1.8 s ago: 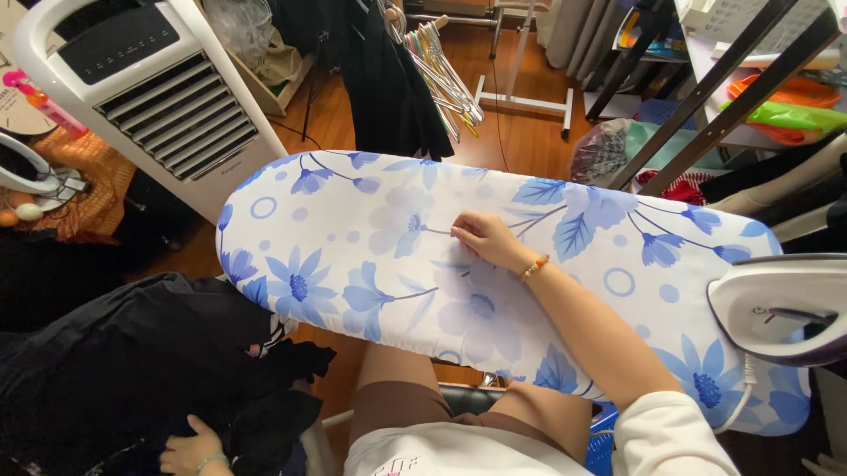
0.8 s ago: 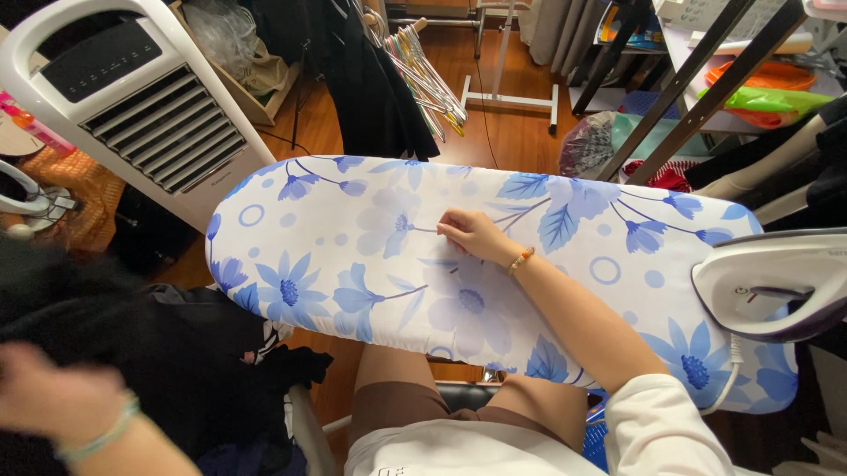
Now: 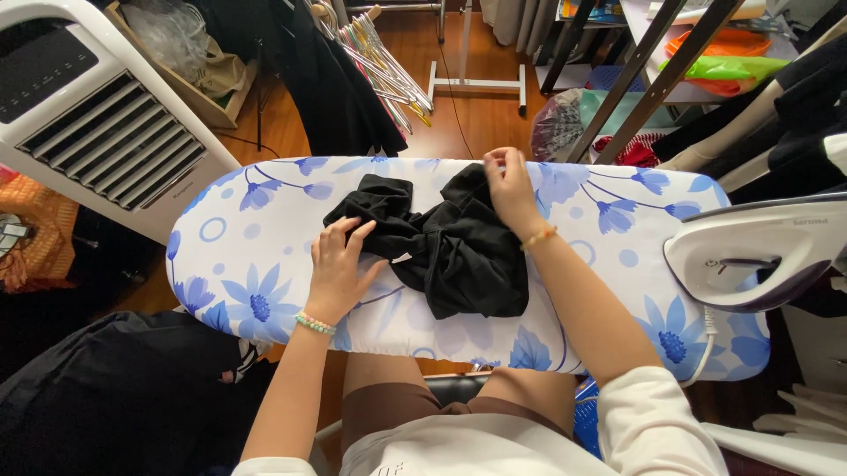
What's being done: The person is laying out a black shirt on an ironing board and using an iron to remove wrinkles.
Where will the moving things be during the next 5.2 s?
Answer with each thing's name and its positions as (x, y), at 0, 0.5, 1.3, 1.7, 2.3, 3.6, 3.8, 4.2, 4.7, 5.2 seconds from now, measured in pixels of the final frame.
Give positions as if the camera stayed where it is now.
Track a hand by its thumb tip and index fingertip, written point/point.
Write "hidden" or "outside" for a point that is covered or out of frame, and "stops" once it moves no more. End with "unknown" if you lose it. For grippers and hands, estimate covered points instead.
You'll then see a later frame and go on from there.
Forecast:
black short-sleeved zip-up shirt: (443, 245) (429, 251) (423, 285) (425, 299) (408, 341) (398, 283) (388, 280) (393, 263) (424, 262) (408, 258)
left hand: (382, 262)/(372, 223) (344, 259)/(337, 250) (296, 286)/(302, 275) (286, 300)/(280, 305) (186, 244)/(190, 258) (314, 339)/(302, 360) (298, 362)/(284, 371) (294, 253)/(265, 247) (277, 220)/(267, 224) (271, 188)/(265, 192)
right hand: (480, 161)/(480, 163) (459, 271)/(466, 275) (540, 351)/(530, 337) (565, 318)/(580, 333) (610, 255)/(606, 244) (514, 326)/(518, 323) (514, 273)/(512, 272) (463, 226)/(480, 224) (576, 178)/(589, 173) (491, 198)/(506, 192)

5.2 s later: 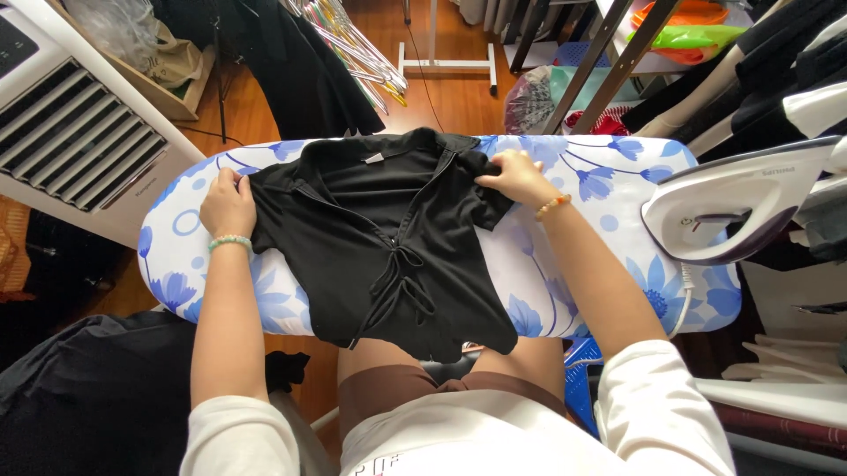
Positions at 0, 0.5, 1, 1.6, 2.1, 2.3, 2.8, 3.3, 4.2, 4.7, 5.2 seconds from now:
black short-sleeved zip-up shirt: (394, 242) (394, 241) (403, 241) (417, 242) (416, 242) (418, 256) (419, 245) stops
left hand: (247, 178)/(240, 183) (229, 200)/(205, 201) (283, 227)/(247, 215) (297, 256)/(263, 248) (349, 344)/(342, 347) (330, 345)/(340, 362) (315, 341)/(305, 326) (433, 263)/(421, 240) (421, 269)/(425, 270) stops
right hand: (475, 175)/(489, 169) (498, 158)/(520, 148) (539, 149)/(552, 140) (524, 187)/(559, 169) (496, 308)/(514, 314) (513, 313)/(531, 324) (534, 279)/(540, 273) (453, 184)/(452, 178) (419, 258)/(427, 245) (423, 264)/(429, 250) (432, 256)/(431, 252)

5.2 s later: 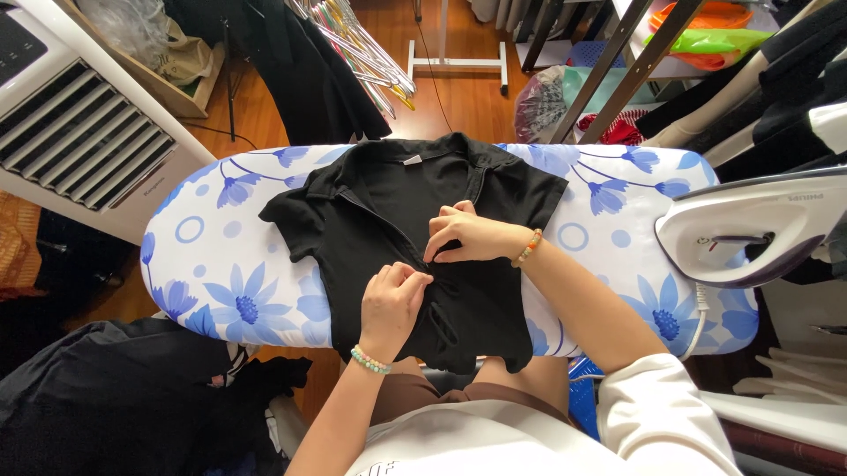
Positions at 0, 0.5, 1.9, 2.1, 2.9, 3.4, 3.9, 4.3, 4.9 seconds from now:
left hand: (422, 280)/(428, 281) (419, 281)/(426, 284) (418, 282)/(419, 273) (417, 283)/(418, 271) (416, 282)/(414, 261) (418, 283)/(416, 263) stops

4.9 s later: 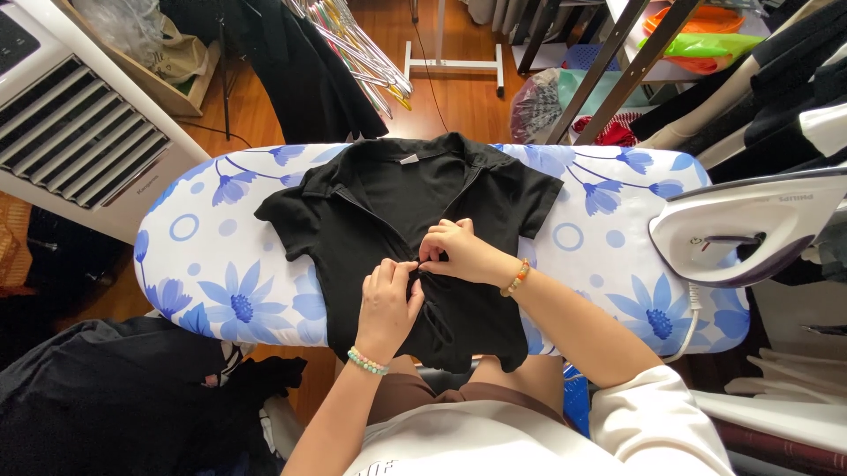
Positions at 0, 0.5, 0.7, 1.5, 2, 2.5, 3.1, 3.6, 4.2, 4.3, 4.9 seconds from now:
left hand: (414, 284)/(414, 268) (414, 283)/(415, 266) (414, 284)/(418, 268) (414, 281)/(423, 274) (416, 283)/(422, 276) (422, 265)/(420, 253) (416, 259)/(411, 259) (411, 269)/(408, 269) (414, 284)/(416, 268) (411, 281)/(416, 261) (412, 253)/(414, 260)
right hand: (423, 270)/(428, 262) (425, 270)/(430, 265) (426, 272)/(432, 266) (423, 257)/(433, 255) (426, 236)/(437, 233) (429, 270)/(433, 251) (426, 272)/(432, 256) (428, 270)/(427, 258) stops

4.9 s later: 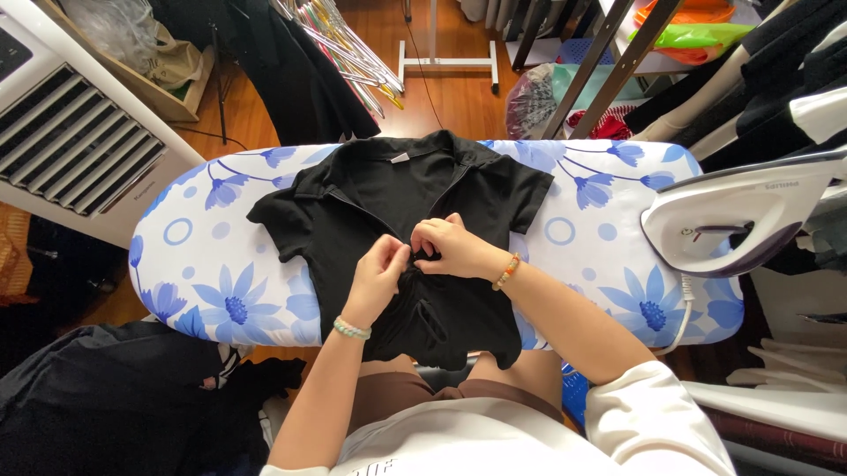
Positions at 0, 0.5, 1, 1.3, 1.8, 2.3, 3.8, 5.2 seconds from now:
left hand: (404, 252)/(407, 259) (395, 275)/(402, 274) (420, 284)/(416, 279) stops
right hand: (419, 268)/(417, 253) (421, 264)/(421, 254) (420, 262)/(419, 255) (420, 258)/(423, 255) (422, 255)/(424, 255) (416, 263)/(421, 255) (419, 258)/(424, 257) (394, 214)/(405, 212)

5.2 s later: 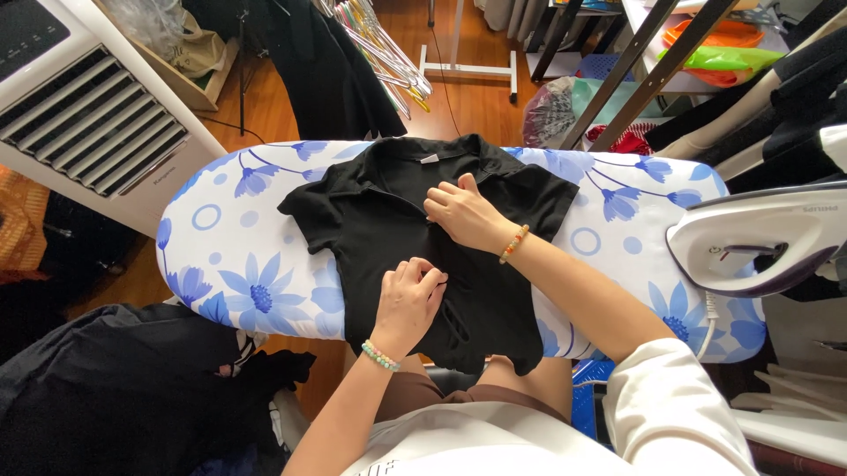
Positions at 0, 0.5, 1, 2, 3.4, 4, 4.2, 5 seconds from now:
left hand: (444, 283)/(440, 282) (442, 283)/(440, 282) (441, 281)/(438, 281) (443, 282)/(441, 280) (336, 237)/(317, 226) (339, 185)/(310, 182) (324, 174)/(312, 179) (503, 224)/(514, 198)
right hand: (425, 213)/(435, 212) (421, 189)/(431, 186) (421, 173)/(430, 170) (429, 142)/(435, 136) (551, 154)/(560, 159) (516, 159)/(540, 144) (519, 156)/(533, 156) (562, 177)/(571, 176)

